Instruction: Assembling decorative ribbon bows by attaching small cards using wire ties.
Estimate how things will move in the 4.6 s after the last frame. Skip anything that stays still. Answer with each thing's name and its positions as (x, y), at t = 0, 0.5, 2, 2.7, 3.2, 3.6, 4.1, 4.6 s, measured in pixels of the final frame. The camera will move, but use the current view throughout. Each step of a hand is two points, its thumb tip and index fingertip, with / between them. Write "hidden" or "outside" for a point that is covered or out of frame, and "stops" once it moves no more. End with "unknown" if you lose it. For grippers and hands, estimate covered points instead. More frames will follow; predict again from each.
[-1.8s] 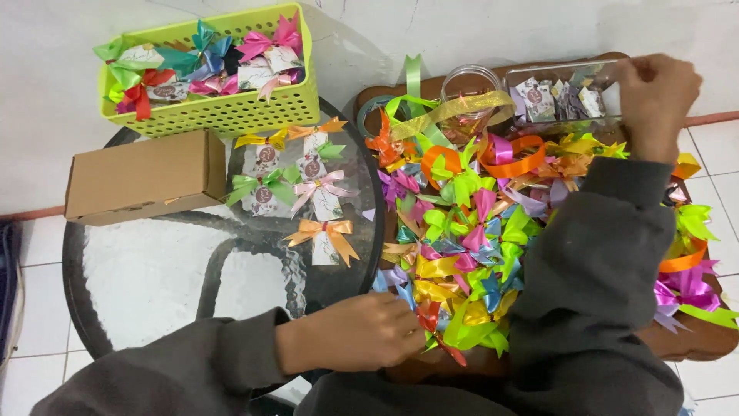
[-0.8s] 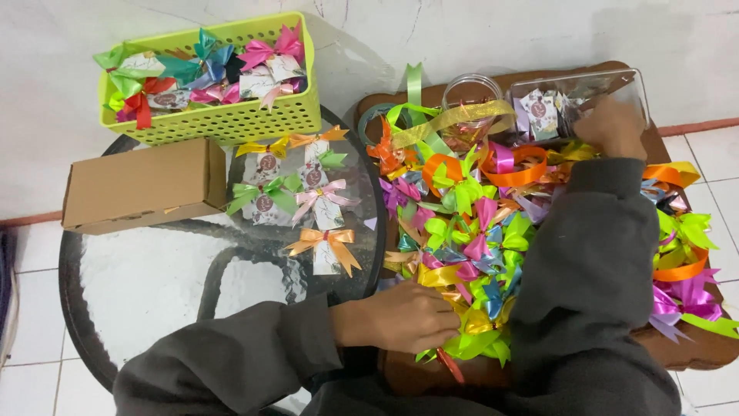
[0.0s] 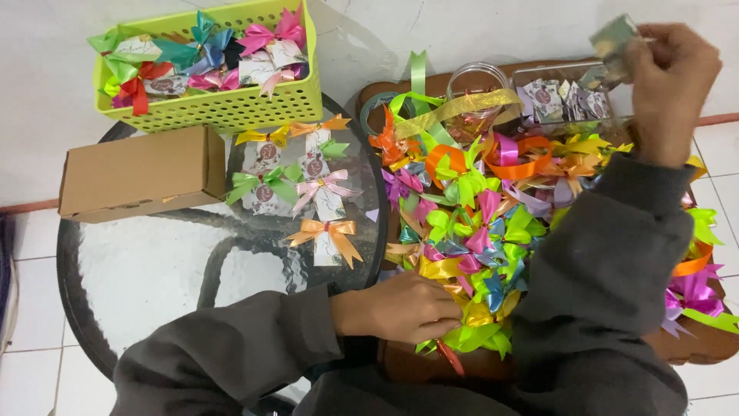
small gray-green and white printed card: (614, 44) (466, 237) (434, 227) (432, 232) (430, 229) (428, 226) (429, 226) (438, 237)
light blue satin ribbon bow: hidden hidden hidden (540, 212) (551, 212) (532, 207) (463, 244) (459, 251)
lavender satin ribbon piece: (529, 201) hidden (535, 161) hidden hidden hidden hidden hidden
left hand: (457, 326)/(454, 323) (451, 264)/(441, 210) (438, 242)/(424, 235) (438, 244)/(436, 228) (437, 244)/(431, 235) (434, 241)/(431, 214) (421, 238)/(435, 214) (428, 244)/(446, 226)
right hand: (632, 48)/(631, 36) (485, 224)/(468, 219) (537, 188)/(532, 186) (541, 212)/(572, 199) (570, 199)/(562, 195) (557, 177)/(548, 162) (482, 220)/(468, 222) (472, 222)/(460, 222)

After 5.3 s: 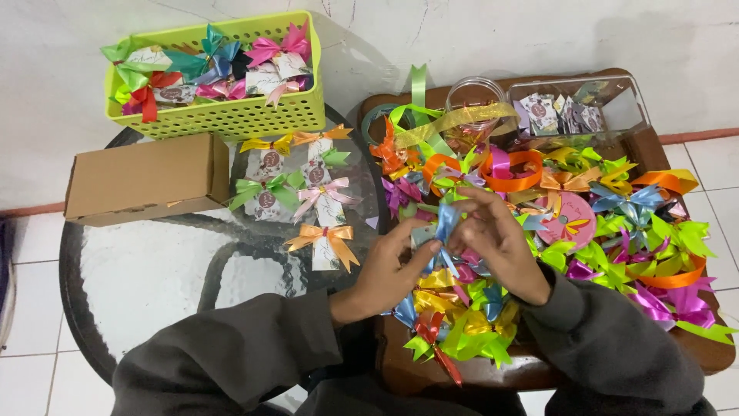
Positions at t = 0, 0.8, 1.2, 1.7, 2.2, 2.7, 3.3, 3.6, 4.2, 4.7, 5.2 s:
right hand: (463, 231)/(458, 191) (453, 234)/(454, 239) (446, 241)/(448, 239) (449, 248)/(448, 246) (448, 247)/(455, 248) (447, 247)/(452, 245) (447, 247)/(449, 246) (448, 248)/(446, 241) (447, 247)/(447, 242) (445, 249)/(449, 245) (445, 249)/(451, 249)

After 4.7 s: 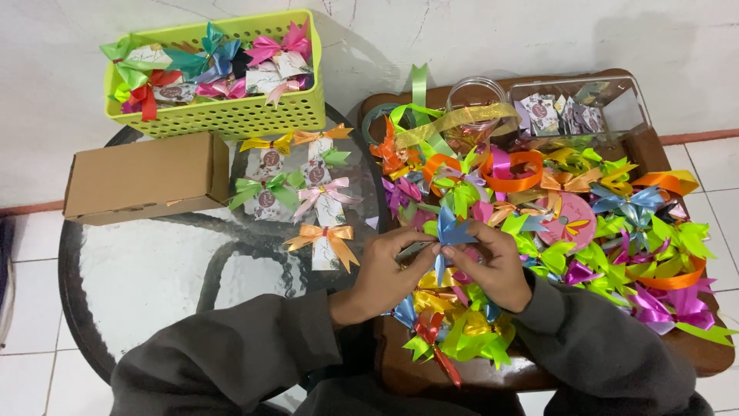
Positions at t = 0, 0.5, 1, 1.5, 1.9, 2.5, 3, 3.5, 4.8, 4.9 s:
small gray-green and white printed card: (416, 248) (416, 250) (416, 250) (414, 249) (414, 250) (416, 246) (408, 224) (424, 159) (437, 183) (437, 183)
light blue satin ribbon bow: (445, 243) (445, 243) (445, 243) (444, 242) (445, 243) (455, 238) (477, 226) (509, 195) (485, 183) (486, 183)
left hand: (436, 247)/(441, 243) (436, 248)/(442, 247) (434, 245)/(442, 249) (436, 245)/(439, 247) (439, 247)/(443, 248) (434, 243)/(446, 238) (417, 222)/(446, 210) (442, 169)/(447, 145) (455, 189)/(464, 169) (454, 188)/(466, 171)
right hand: (445, 250)/(449, 247) (445, 250)/(451, 251) (444, 250)/(449, 249) (445, 249)/(448, 246) (448, 246)/(451, 238) (450, 243)/(446, 233) (470, 230)/(469, 216) (504, 200)/(506, 188) (482, 190)/(491, 177) (485, 190)/(493, 176)

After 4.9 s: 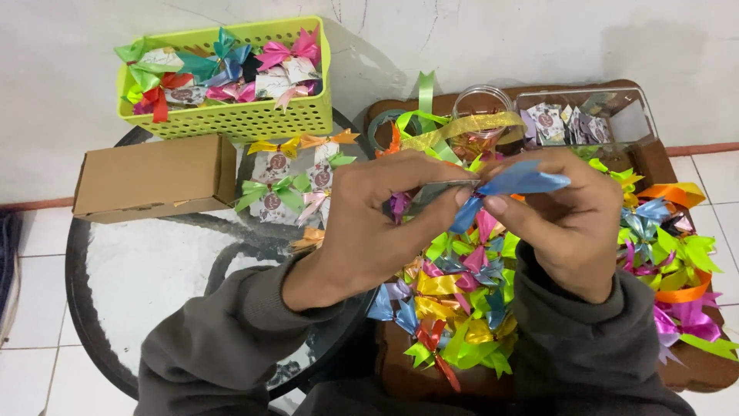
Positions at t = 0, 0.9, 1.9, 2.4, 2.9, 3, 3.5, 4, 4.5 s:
small gray-green and white printed card: (442, 188) (450, 188) (441, 207) (455, 193) (454, 188) (455, 188) hidden hidden hidden
light blue satin ribbon bow: (491, 190) (491, 191) (498, 184) (492, 182) (488, 174) (487, 174) (490, 177) (488, 186) (476, 193)
left hand: (459, 194)/(471, 177) (459, 198)/(470, 176) (461, 201)/(489, 164) (466, 202)/(473, 175) (462, 197)/(477, 166) (464, 195)/(478, 165) (462, 199)/(481, 168) (471, 205)/(489, 156) (468, 206)/(488, 152)
right hand: (490, 196)/(498, 183) (488, 199)/(518, 154) (499, 192)/(533, 157) (498, 185)/(513, 149) (499, 182)/(511, 143) (498, 186)/(512, 144) (496, 186)/(521, 168) (498, 184)/(515, 170) (494, 196)/(504, 175)

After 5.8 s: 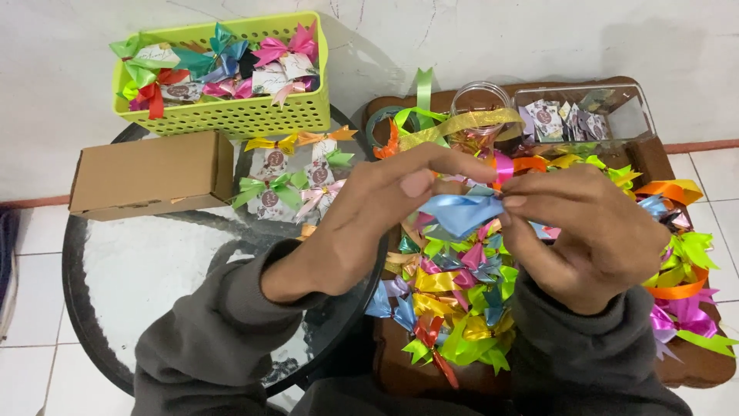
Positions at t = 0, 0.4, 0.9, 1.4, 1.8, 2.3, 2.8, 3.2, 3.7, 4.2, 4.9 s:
small gray-green and white printed card: (453, 186) (459, 213) (465, 238) (482, 214) (462, 186) (432, 196) (433, 207) (427, 195) (414, 193) (413, 199) (419, 178)
light blue satin ribbon bow: (479, 210) (471, 215) (491, 189) (499, 172) (540, 175) (516, 163) (486, 188) (485, 188) (485, 187) (498, 184) (484, 176)
left hand: (427, 181)/(486, 173) (459, 206)/(479, 192) (436, 186)/(486, 168) (487, 244)/(500, 145) (465, 198)/(470, 186) (444, 202)/(414, 207) (476, 206)/(480, 188) (479, 208)/(483, 189) (470, 200)/(484, 177) (456, 187)/(470, 159) (439, 171)/(450, 146)
right hand: (504, 203)/(514, 202) (489, 215)/(495, 210) (501, 187)/(517, 163) (516, 168)/(534, 157) (547, 177)/(547, 160) (529, 175)/(531, 151) (500, 186)/(516, 166) (493, 186)/(508, 164) (510, 199)/(514, 178) (527, 187)/(539, 176) (513, 192)/(532, 185)

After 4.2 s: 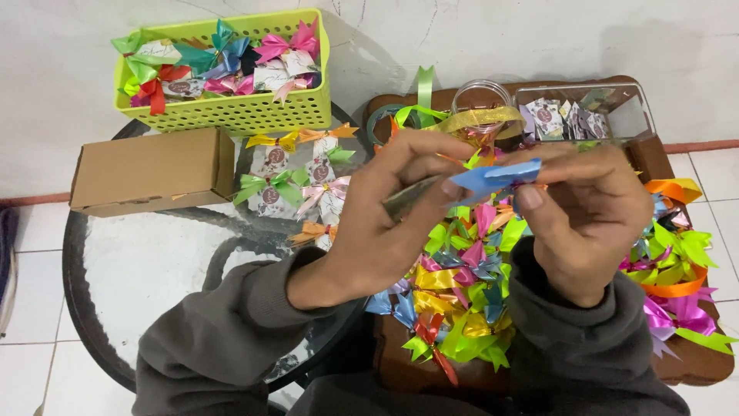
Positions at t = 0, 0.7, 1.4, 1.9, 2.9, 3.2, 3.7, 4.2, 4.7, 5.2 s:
small gray-green and white printed card: (416, 194) (421, 174) hidden hidden hidden hidden (465, 192) (474, 207) (469, 200) (464, 188)
light blue satin ribbon bow: (499, 180) (486, 173) (479, 175) (490, 175) (498, 171) (501, 170) (506, 162) (520, 185) (532, 210) (517, 180)
left hand: (459, 182)/(472, 155) (441, 166)/(452, 142) (452, 186)/(457, 161) (456, 188)/(467, 166) (464, 191)/(467, 164) (458, 182)/(463, 164) (466, 187)/(477, 173) (475, 195)/(489, 186) (465, 190)/(481, 180) (468, 197)/(471, 184)
right hand: (528, 183)/(540, 173) (514, 188)/(533, 181) (499, 175)/(519, 176) (505, 173)/(529, 174) (521, 173)/(527, 167) (516, 174)/(523, 169) (528, 161)/(537, 155) (533, 173)/(539, 165) (541, 192)/(534, 181) (535, 181)/(545, 176)

